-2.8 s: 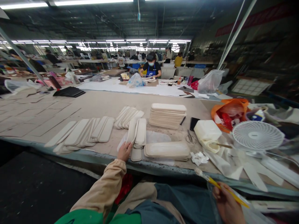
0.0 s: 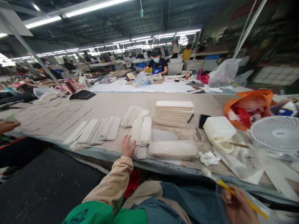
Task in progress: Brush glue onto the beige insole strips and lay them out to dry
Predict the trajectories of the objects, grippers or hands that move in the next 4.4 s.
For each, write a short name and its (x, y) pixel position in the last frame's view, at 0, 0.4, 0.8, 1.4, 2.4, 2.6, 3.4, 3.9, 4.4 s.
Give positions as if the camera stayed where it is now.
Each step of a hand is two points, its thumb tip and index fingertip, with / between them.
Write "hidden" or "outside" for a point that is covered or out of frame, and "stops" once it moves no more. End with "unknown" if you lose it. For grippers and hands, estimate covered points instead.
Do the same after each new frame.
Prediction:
right hand: (235, 190)/(230, 187) (231, 189)/(227, 187) (230, 190)/(227, 187) stops

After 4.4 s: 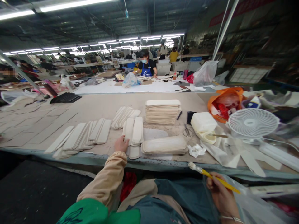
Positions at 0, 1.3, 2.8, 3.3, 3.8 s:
yellow-handled glue brush: (214, 178) (209, 176) (211, 174) (215, 175) (222, 176)
right hand: (213, 177)/(211, 175) (207, 176)/(207, 173) (207, 173)/(207, 171) (217, 174)/(215, 173) (233, 178)/(226, 178)

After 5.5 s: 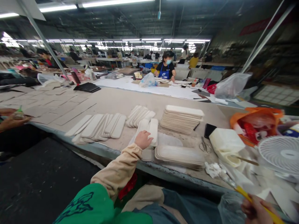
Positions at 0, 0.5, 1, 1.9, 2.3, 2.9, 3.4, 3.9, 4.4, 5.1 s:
yellow-handled glue brush: hidden hidden (257, 216) (219, 172) (211, 152) (210, 156) (198, 158) (206, 155) (220, 155) (215, 157)
single beige insole strip: (153, 131) (153, 130) (153, 130) (186, 166) (182, 151) (179, 152) (174, 151) (177, 151) (182, 145) (184, 150)
left hand: (152, 139)/(150, 135) (153, 139)/(152, 136) (150, 132)/(151, 133) (168, 166)/(167, 166) (162, 150)/(162, 144) (162, 151)/(162, 145) (162, 149)/(161, 145) (162, 149)/(162, 144) (169, 142)/(166, 139) (180, 138)/(177, 131)

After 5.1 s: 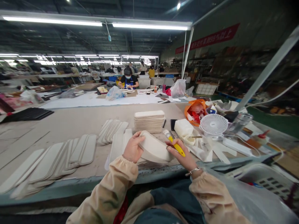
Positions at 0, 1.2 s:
yellow-handled glue brush: (174, 142) (188, 146)
single beige insole strip: (155, 146) (169, 143)
stack of beige insole strips: (154, 149) (166, 144)
left hand: (146, 137)/(144, 133) (158, 141)/(165, 144)
right hand: (170, 150)/(173, 146) (179, 149)/(187, 148)

